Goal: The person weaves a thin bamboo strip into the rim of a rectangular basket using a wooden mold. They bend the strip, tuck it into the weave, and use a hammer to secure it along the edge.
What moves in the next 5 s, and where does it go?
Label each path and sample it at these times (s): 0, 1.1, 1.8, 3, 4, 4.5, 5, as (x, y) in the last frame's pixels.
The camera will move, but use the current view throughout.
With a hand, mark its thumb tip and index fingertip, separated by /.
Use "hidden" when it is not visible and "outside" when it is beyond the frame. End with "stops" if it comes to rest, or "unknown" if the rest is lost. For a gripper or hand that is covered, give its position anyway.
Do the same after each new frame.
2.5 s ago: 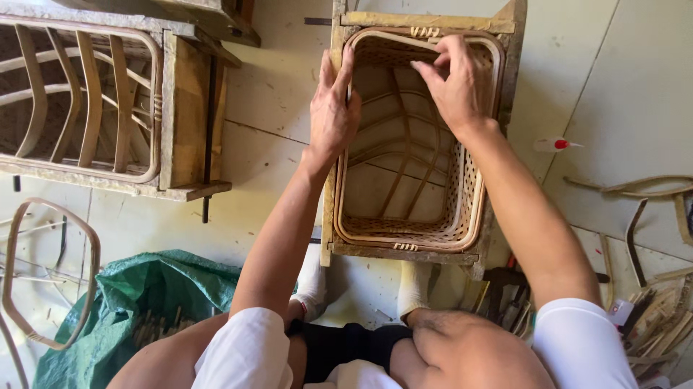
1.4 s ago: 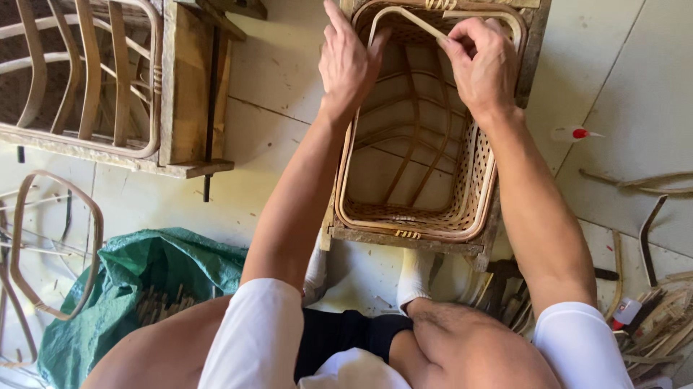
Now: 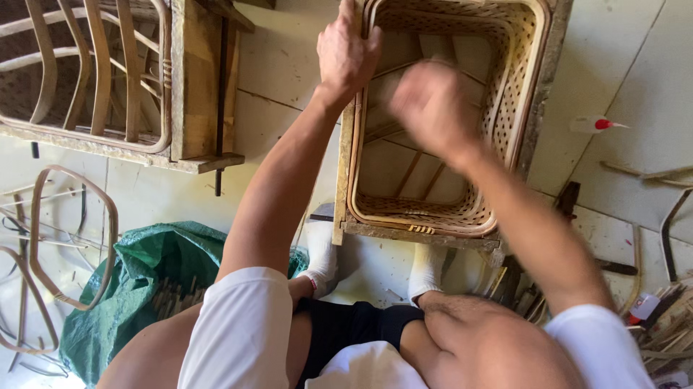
thin bent bamboo strip: (524, 119) (520, 124) (518, 137) (520, 122) (509, 123) (521, 121) (516, 126)
dark hammer: (509, 286) (509, 286) (509, 286) (509, 286) (545, 279) (578, 296) (622, 142)
left hand: (373, 26)/(355, 7) (377, 26)/(359, 15) (369, 30)/(353, 3) (366, 37)/(353, 11) (355, 33)/(347, 12) (370, 39)/(344, 3) (366, 45)/(341, 8)
right hand: (395, 88)/(405, 92) (368, 235)/(365, 209) (479, 2)/outside unknown

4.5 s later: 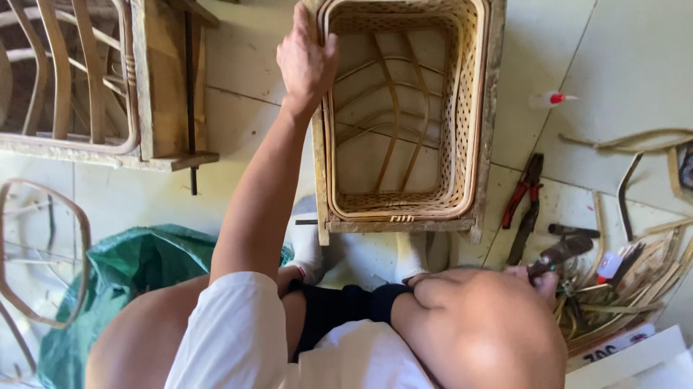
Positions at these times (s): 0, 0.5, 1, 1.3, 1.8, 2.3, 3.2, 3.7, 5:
wooden mold with woven basket: (403, 106) (398, 112) (398, 112) (398, 112) (398, 112) (398, 112) (398, 112) (401, 120) (401, 111)
thin bent bamboo strip: (476, 106) (472, 111) (468, 119) (467, 113) (463, 111) (466, 111) (473, 127) (470, 129) (470, 103)
dark hammer: (545, 265) (551, 113) outside outside outside outside (496, 65) stops
left hand: (327, 39)/(298, 6) (324, 44)/(295, 11) (328, 47)/(295, 13) (326, 46)/(295, 13) (323, 43)/(301, 19) (325, 42)/(302, 15) (331, 46)/(300, 16) (317, 35)/(310, 42) (365, 6)/(383, 2)
right hand: (538, 254)/(537, 253) (536, 135)/(528, 125) (422, 2)/(422, 13) outside/(412, 6) outside (532, 2)/(523, 11) (432, 27)/(440, 15) (409, 13)/(419, 16) (450, 8)/outside

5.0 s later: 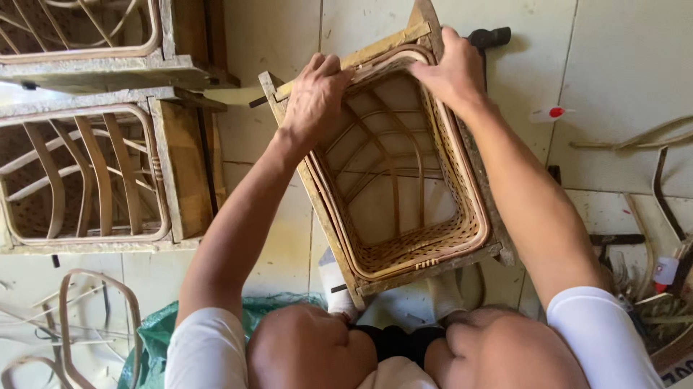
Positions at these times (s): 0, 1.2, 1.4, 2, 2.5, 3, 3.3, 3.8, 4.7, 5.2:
thin bent bamboo strip: (457, 146) (451, 148) (453, 150) (426, 118) (458, 144) (456, 144) (455, 144) (451, 141) (460, 146) (457, 142)
yellow-handled cutters: (602, 318) (602, 318) (602, 318) (602, 318) (632, 317) (494, 207) (399, 142) (391, 125) (568, 193) (608, 294)
left hand: (335, 83)/(351, 75) (337, 74)/(342, 70) (344, 88)/(346, 80) (319, 75)/(320, 83) (339, 83)/(344, 87) unknown
right hand: (420, 61)/(437, 42) (420, 60)/(428, 51) (406, 61)/(423, 44) (639, 293)/(669, 286) (614, 313)/(639, 319) (474, 217)/(474, 187) (389, 160)/(392, 150) (381, 146)/(384, 132) (533, 203)/(550, 172) (599, 279)/(656, 275)

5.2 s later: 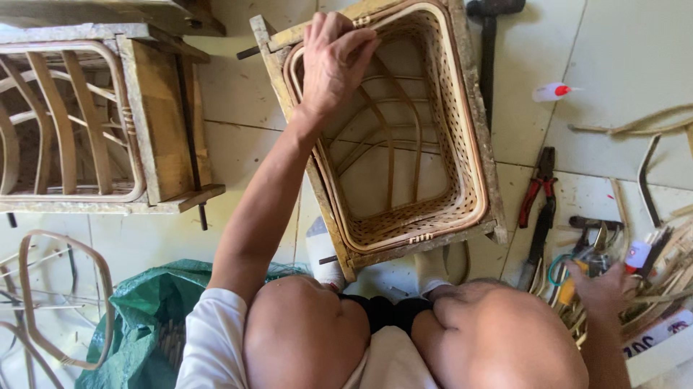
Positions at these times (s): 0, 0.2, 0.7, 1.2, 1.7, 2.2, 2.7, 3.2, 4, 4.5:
thin bent bamboo strip: (462, 110) (464, 112) (464, 97) (460, 83) (459, 76) (463, 89) (467, 143) (455, 121) (446, 122) (446, 119)
yellow-handled cutters: (579, 270) (577, 256) stops
dark-handled knife: (538, 243) (538, 243) (538, 243) (538, 243) (538, 243) (538, 243) (538, 243) (538, 243) (483, 300) (518, 160)
left hand: (376, 42)/(371, 33) (379, 45)/(368, 40) (374, 52)/(366, 35) (379, 56)/(378, 40) (379, 58)/(379, 46) (377, 60)/(367, 58) (375, 59)/(364, 60) (356, 60)/(355, 59) (349, 50)/(353, 53) (357, 49)/(354, 51)
right hand: (573, 256)/(623, 253) (582, 182)/(591, 172) (377, 22)/(379, 34) (382, 36)/(386, 33) (385, 34)/(389, 39) (394, 30)/(390, 36) (437, 33)/(440, 18) (551, 208)/(558, 203) (484, 288)/(487, 282) (506, 154)/(512, 146)

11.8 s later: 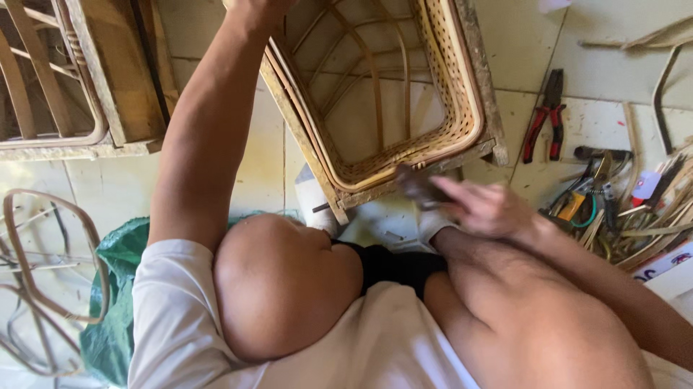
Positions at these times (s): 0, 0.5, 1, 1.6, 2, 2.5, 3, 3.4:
thin bent bamboo strip: hidden hidden (441, 17) (429, 10) (424, 6) (414, 1) outside (425, 3)
dark hammer: (439, 197) (494, 176) (519, 113) outside outside outside outside outside
right hand: (453, 201)/(459, 190) (491, 180)/(486, 168) (514, 131)/(513, 134) outside outside outside (311, 89)/(315, 87) (253, 91)/(253, 83)

